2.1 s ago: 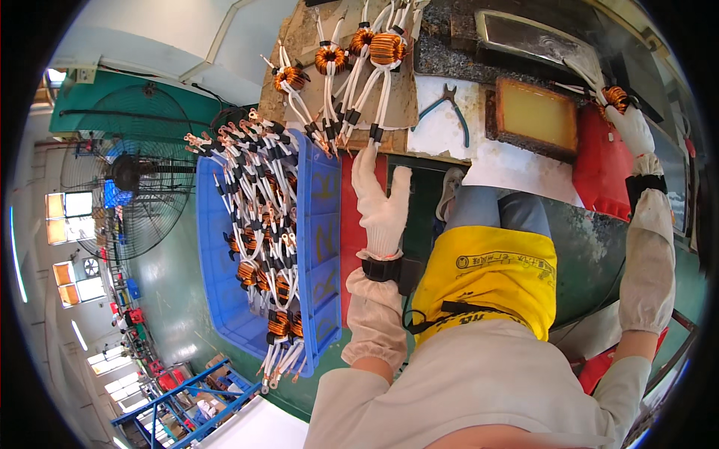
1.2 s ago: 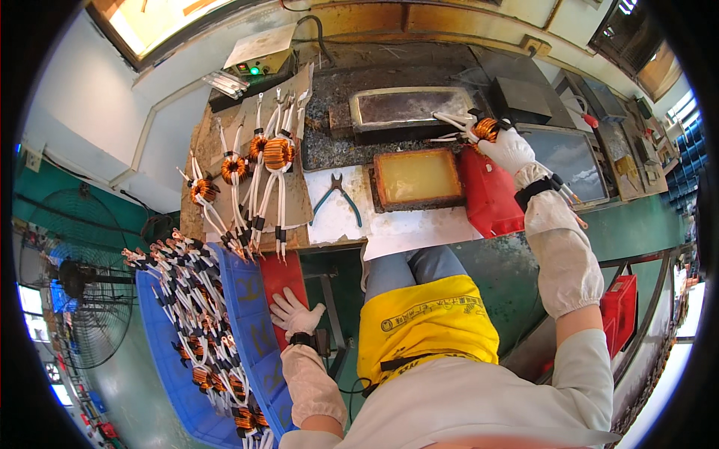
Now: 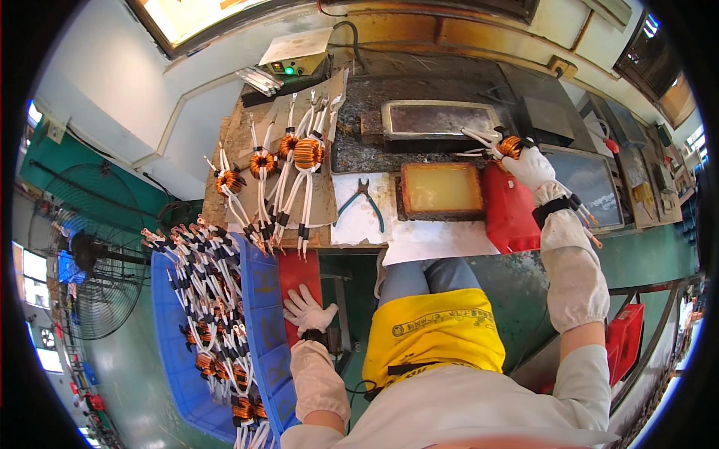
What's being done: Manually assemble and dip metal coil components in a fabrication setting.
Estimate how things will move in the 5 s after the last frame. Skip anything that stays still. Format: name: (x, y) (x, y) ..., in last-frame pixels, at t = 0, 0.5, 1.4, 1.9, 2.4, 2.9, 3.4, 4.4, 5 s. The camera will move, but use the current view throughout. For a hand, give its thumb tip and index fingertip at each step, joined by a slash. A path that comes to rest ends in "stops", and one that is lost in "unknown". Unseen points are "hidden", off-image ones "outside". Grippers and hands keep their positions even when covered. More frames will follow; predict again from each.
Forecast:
copper toroidal coil with white leads: (510, 147) (519, 155) (529, 157) (523, 149) (520, 147) stops
right hand: (506, 159)/(520, 155) (514, 167)/(525, 155) (520, 165)/(527, 158) (513, 157)/(527, 150) (512, 156)/(527, 149) (511, 157)/(529, 149) (510, 156)/(529, 148) (510, 156)/(529, 147) (515, 153)/(532, 147)

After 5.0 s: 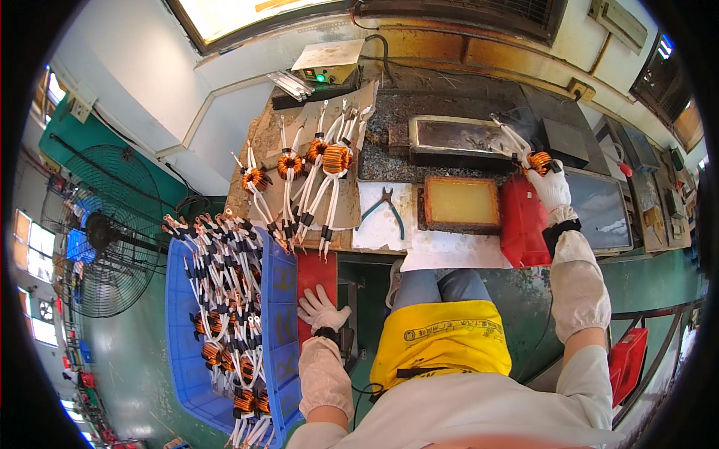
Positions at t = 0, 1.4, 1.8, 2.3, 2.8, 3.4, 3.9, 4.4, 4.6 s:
copper toroidal coil with white leads: (539, 163) (532, 183) (535, 186) (535, 186) (538, 187) (539, 187) (536, 185) (476, 177) (470, 172)
right hand: (532, 171)/(548, 167) (547, 181)/(521, 179) (548, 186)/(524, 181) (550, 187)/(523, 185) (550, 189)/(527, 185) (550, 189)/(527, 186) (546, 186)/(527, 186) (486, 173)/(473, 177) (478, 165)/(463, 169)

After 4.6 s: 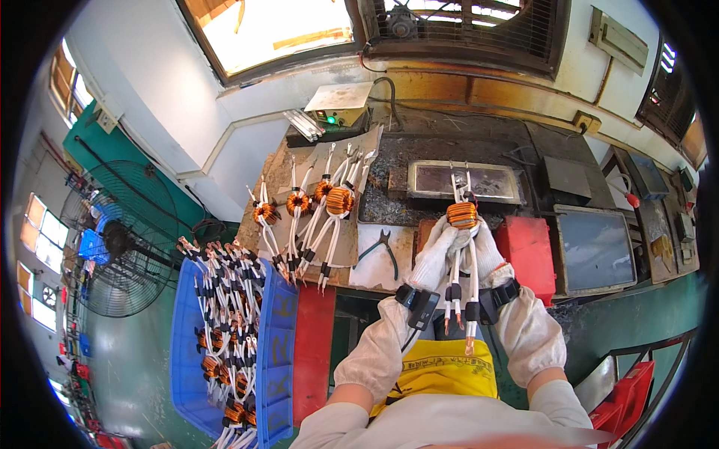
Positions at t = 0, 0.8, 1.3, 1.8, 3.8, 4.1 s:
copper toroidal coil with white leads: (462, 216) (458, 212) (456, 224) (441, 233) (315, 209) (310, 213)
left hand: (449, 228)/(450, 215) (443, 226)/(444, 216) (442, 242)/(445, 228) (433, 240)/(445, 240) (336, 222)/(323, 215) (439, 308)/(445, 297)
right hand: (472, 209)/(456, 213) (464, 212)/(454, 215) (470, 217)/(452, 224) (450, 234)/(438, 248) (528, 253)/(529, 251) (514, 220)/(506, 218)

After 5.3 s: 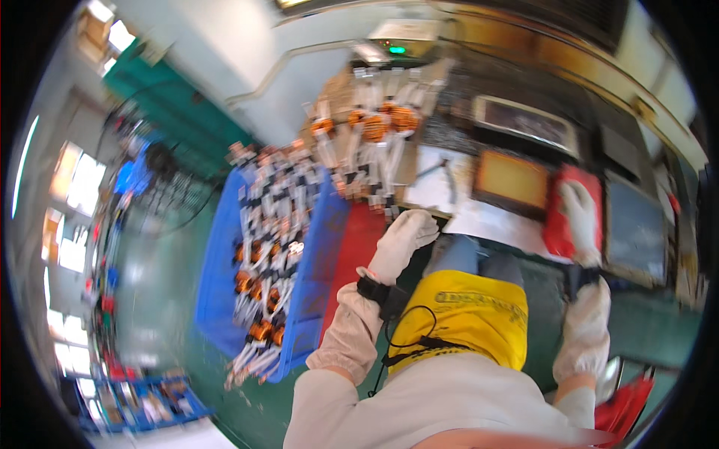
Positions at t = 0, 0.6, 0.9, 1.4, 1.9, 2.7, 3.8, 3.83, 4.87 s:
left hand: (416, 216)/(427, 218) (261, 232)/(267, 229) (260, 289)/(255, 292) (296, 256)/(292, 252) (329, 259)/(325, 249) (239, 299)/(236, 297) (409, 329)/(439, 324) (408, 328)/(438, 324) (344, 359)/(372, 377)
right hand: (566, 187)/(560, 184) (592, 202)/(587, 199) (595, 201)/(589, 197) (592, 202)/(587, 199) (590, 203)/(585, 201) (592, 199)/(587, 196) (573, 247)/(561, 254) (569, 249)/(557, 254) (554, 259)/(544, 260)

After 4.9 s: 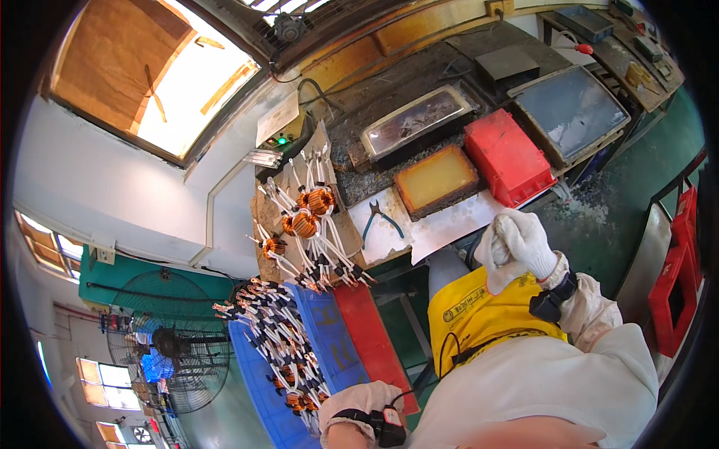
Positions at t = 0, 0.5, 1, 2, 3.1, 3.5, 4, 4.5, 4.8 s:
left hand: (368, 422)/(394, 424) (342, 444)/outside (316, 332)/(342, 332) outside (480, 289)/(473, 277) (420, 282)/(421, 275) (445, 278)/(436, 265) (398, 246)/(407, 234) (377, 280)/(376, 262)
right hand: (501, 220)/(497, 227) (501, 221)/(496, 228) (509, 217)/(505, 223) (493, 234)/(490, 240) (498, 219)/(478, 221) (479, 225)/(476, 213) (449, 288)/(454, 281) (446, 311)/(450, 306) (446, 331)/(442, 328)

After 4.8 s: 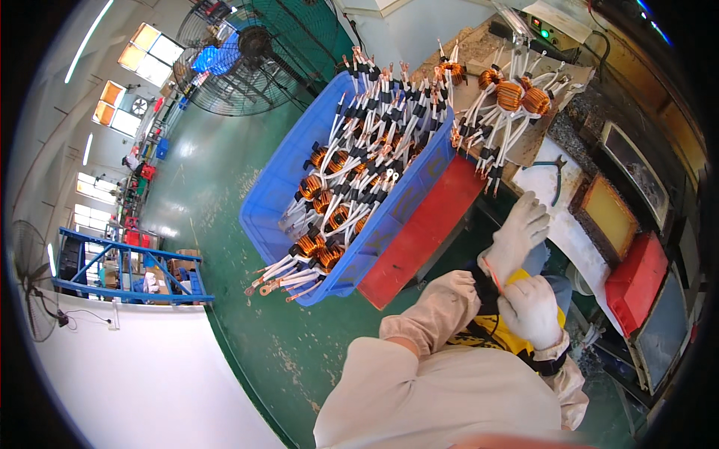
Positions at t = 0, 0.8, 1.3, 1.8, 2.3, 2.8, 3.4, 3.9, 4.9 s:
copper toroidal coil with white leads: (310, 244) (312, 243) (254, 192) (512, 226) (589, 299) (593, 305) (574, 310) (595, 316) (646, 297)
left hand: (523, 206)/(532, 194) (314, 237)/(295, 248) (230, 182)/(221, 194) (490, 196)/(475, 198) (597, 309)/(600, 298) (569, 276)/(571, 269) (560, 280)/(569, 273) (585, 283)/(586, 276) (628, 285)/(641, 267)
right hand: (505, 302)/(508, 297) (539, 295)/(540, 291) (544, 295)/(544, 290) (535, 257)/(562, 217) (559, 304)/(596, 288) (570, 308)/(598, 292) (556, 324)/(578, 290) (575, 326)/(601, 303) (634, 303)/(653, 291)

